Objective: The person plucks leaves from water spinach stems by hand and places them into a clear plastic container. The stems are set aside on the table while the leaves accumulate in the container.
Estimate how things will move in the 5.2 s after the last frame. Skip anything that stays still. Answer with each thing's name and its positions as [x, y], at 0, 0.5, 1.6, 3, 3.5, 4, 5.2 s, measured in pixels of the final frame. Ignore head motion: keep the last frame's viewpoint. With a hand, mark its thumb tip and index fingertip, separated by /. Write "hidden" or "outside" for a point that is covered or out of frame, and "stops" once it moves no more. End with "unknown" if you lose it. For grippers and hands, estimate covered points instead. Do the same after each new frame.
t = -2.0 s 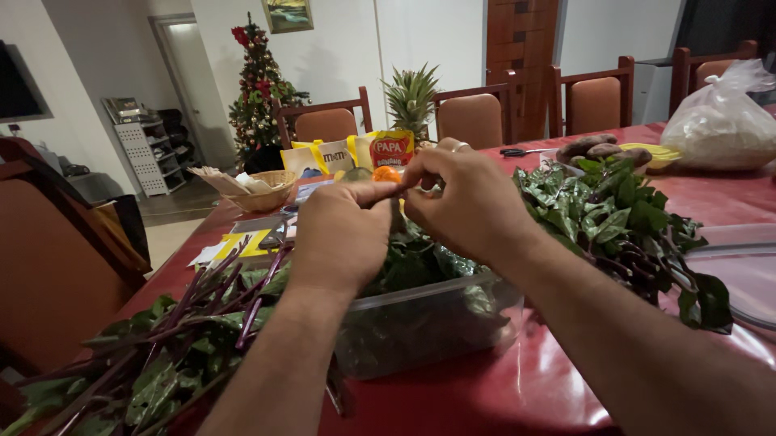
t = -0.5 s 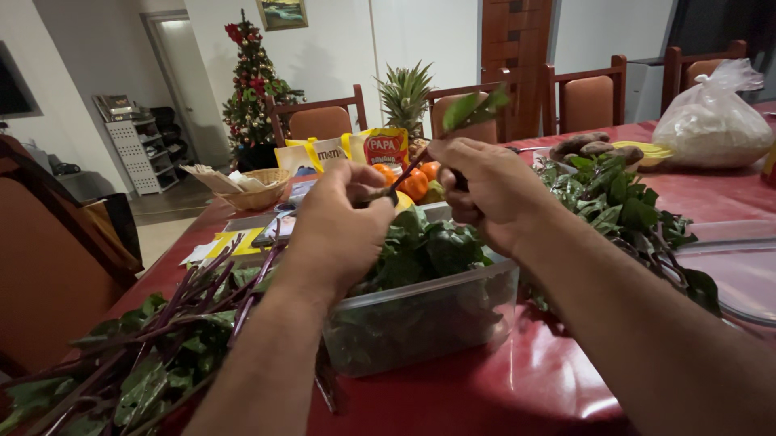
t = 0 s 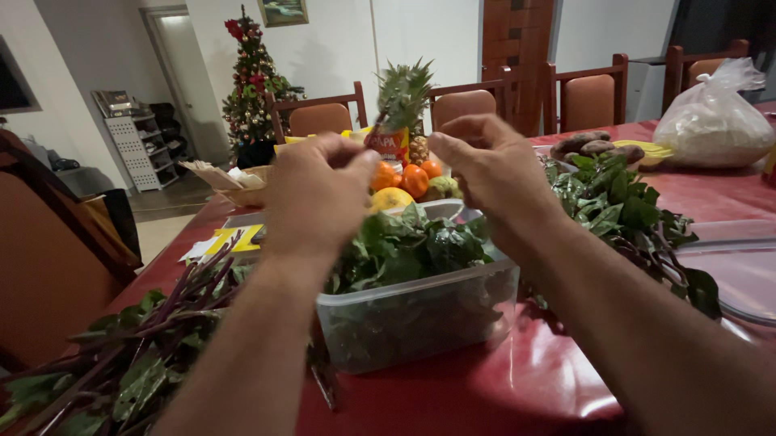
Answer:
leafy purple water spinach stem: [383, 119] [396, 162] [404, 190] [390, 224] [381, 202] [388, 204] [382, 193]
left hand: [372, 155]/[372, 158] [389, 167]/[383, 169] [396, 198]/[392, 201] [375, 231]/[371, 228] [370, 208]/[366, 212] [376, 209]/[375, 216] [372, 192]/[365, 191]
right hand: [432, 142]/[435, 140] [401, 170]/[409, 157] [402, 199]/[409, 211] [402, 237]/[404, 216] [395, 212]/[392, 196] [400, 205]/[402, 206] [396, 197]/[392, 194]

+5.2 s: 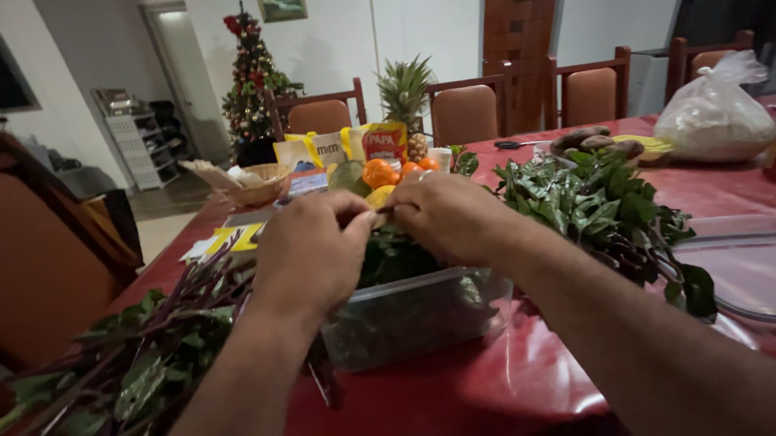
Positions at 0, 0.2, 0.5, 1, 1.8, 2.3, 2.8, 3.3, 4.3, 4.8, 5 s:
leafy purple water spinach stem: [383, 212] [384, 212] [382, 206] [323, 206] hidden hidden hidden hidden hidden hidden hidden
leafy purple water spinach stem: hidden hidden hidden hidden hidden [488, 104] [404, 97] [411, 98] [422, 106] [444, 109] [433, 112]
left hand: [374, 214]/[367, 211] [371, 216]/[365, 215] [373, 214]/[364, 211] [331, 214]/[324, 202] [365, 195]/[360, 189] [421, 167]/[416, 175] [395, 164]/[406, 172] [398, 176]/[408, 175] [400, 186]/[403, 174] [427, 181]/[422, 176] [407, 176]/[406, 178]
right hand: [397, 215]/[393, 211] [396, 211]/[395, 209] [404, 204]/[394, 218] [396, 181]/[382, 173] [527, 207]/[526, 200] [477, 129]/[495, 95] [441, 122]/[440, 107] [445, 146]/[419, 149] [458, 152]/[447, 155] [430, 165]/[419, 162] [428, 170]/[428, 161]

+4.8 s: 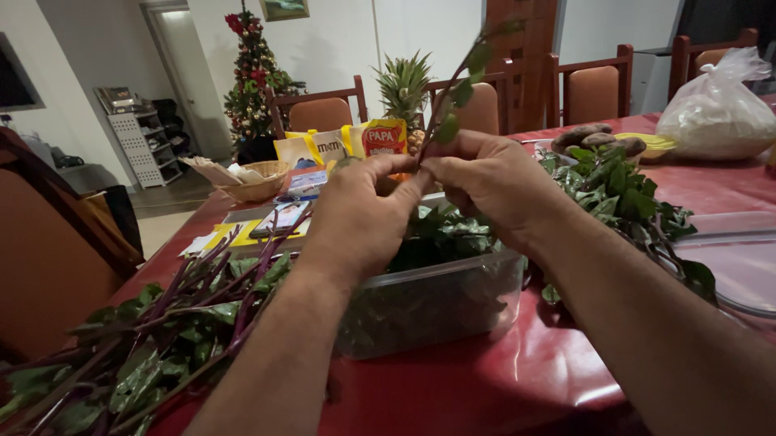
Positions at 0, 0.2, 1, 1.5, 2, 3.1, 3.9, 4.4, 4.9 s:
leafy purple water spinach stem: [444, 103] [433, 106] [439, 138] [448, 139] [454, 138] [437, 155] [391, 108] [406, 147] [416, 179]
left hand: [428, 176]/[423, 171] [407, 171]/[406, 173] [392, 176]/[404, 193] [401, 176]/[409, 197] [414, 178]/[424, 198] [402, 175]/[404, 180] [349, 150]/[356, 142] [351, 171]/[355, 163] [379, 205]/[374, 188]
right hand: [431, 160]/[419, 158] [428, 165]/[428, 157] [451, 160]/[460, 127] [448, 166]/[448, 167] [453, 163]/[445, 188] [439, 171]/[432, 170] [469, 165]/[457, 152] [442, 166]/[449, 128] [436, 177]/[437, 173]

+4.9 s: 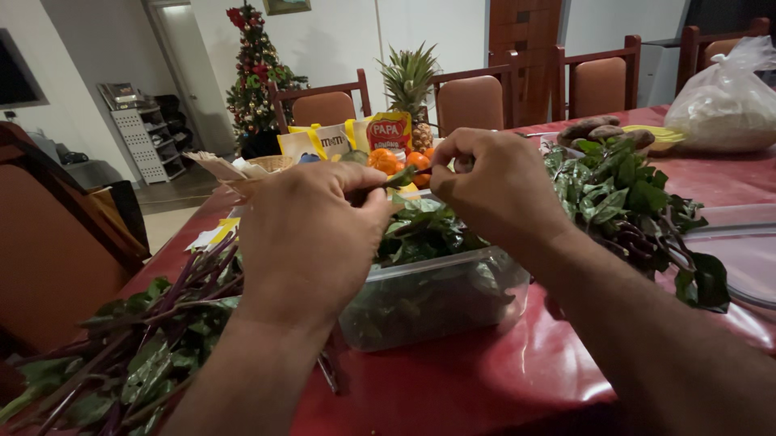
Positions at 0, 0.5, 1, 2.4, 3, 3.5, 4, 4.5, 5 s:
leafy purple water spinach stem: [418, 172] [398, 161] [412, 166] [467, 151] hidden hidden hidden hidden hidden
leafy purple water spinach stem: hidden hidden hidden hidden hidden hidden hidden [546, 139] [392, 139]
left hand: [380, 198]/[376, 181] [379, 185]/[362, 205] [388, 188]/[377, 207] [340, 181]/[341, 197] [421, 182]/[426, 183] [408, 197]/[403, 182] [426, 206]/[416, 213] [406, 177]/[400, 185] [389, 108]/[395, 149]
right hand: [439, 170]/[440, 166] [469, 140]/[462, 143] [437, 161]/[435, 159] [455, 124]/[445, 129] [433, 234]/[422, 219] [526, 195]/[523, 193] [506, 219]/[505, 215] [542, 128]/[537, 139] [400, 185]/[399, 154]

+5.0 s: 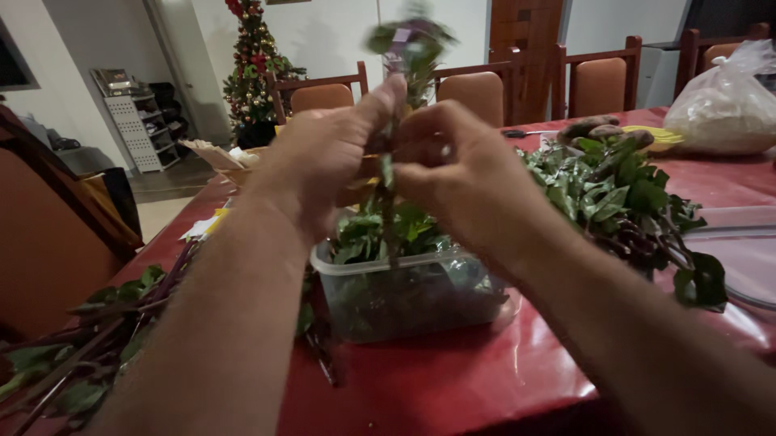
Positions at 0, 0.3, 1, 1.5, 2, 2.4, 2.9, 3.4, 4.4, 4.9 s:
leafy purple water spinach stem: [390, 127] [333, 133] [365, 107] [354, 100] [410, 136] [418, 136] [396, 118] [428, 114] [450, 141] [392, 91]
left hand: [389, 95]/[393, 138] [348, 120]/[355, 134] [350, 122]/[372, 140] [339, 137]/[354, 137] [388, 163]/[383, 169] [397, 170]/[391, 177] [375, 155]/[369, 160] [387, 189]/[373, 185] [388, 189]/[371, 185] [365, 174]/[360, 164]
right hand: [398, 174]/[398, 143] [361, 217]/[366, 177] [384, 156]/[380, 119] [433, 146]/[439, 137] [397, 178]/[389, 171] [412, 174]/[398, 188] [452, 140]/[440, 147] [429, 156]/[428, 150] [414, 177]/[415, 173] [486, 122]/[476, 126]

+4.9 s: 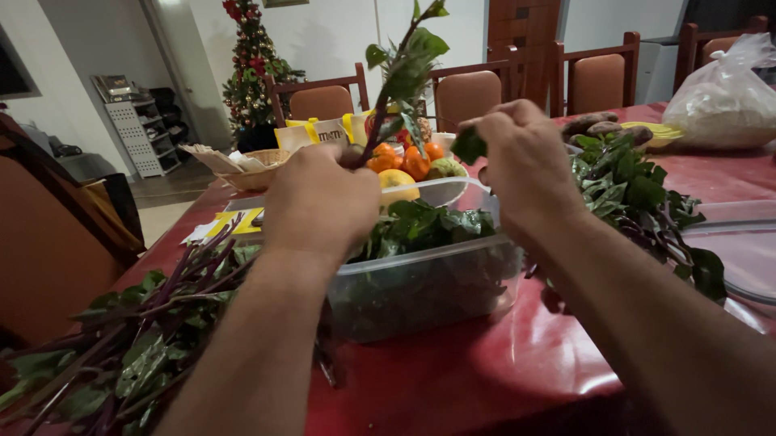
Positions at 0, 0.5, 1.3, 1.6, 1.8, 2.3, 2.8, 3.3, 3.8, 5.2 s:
leafy purple water spinach stem: [390, 91] [398, 111] [403, 106] [404, 113] [415, 124] [433, 119] [402, 101] [413, 143] [405, 174] [397, 175]
left hand: [364, 174]/[360, 165] [384, 177]/[378, 183] [393, 178]/[388, 190] [390, 188]/[387, 194] [394, 192]/[392, 197] [400, 180]/[390, 178] [377, 162]/[374, 166] [381, 185]/[372, 193] [395, 190]/[383, 201] [367, 187]/[364, 184]
right hand: [485, 121]/[475, 125] [419, 166]/[407, 146] [446, 150]/[439, 148] [473, 127]/[468, 119] [441, 149]/[435, 138] [433, 156]/[429, 167] [456, 153]/[447, 164] [449, 146]/[443, 136] [419, 173]/[424, 170] [424, 179]/[423, 177]

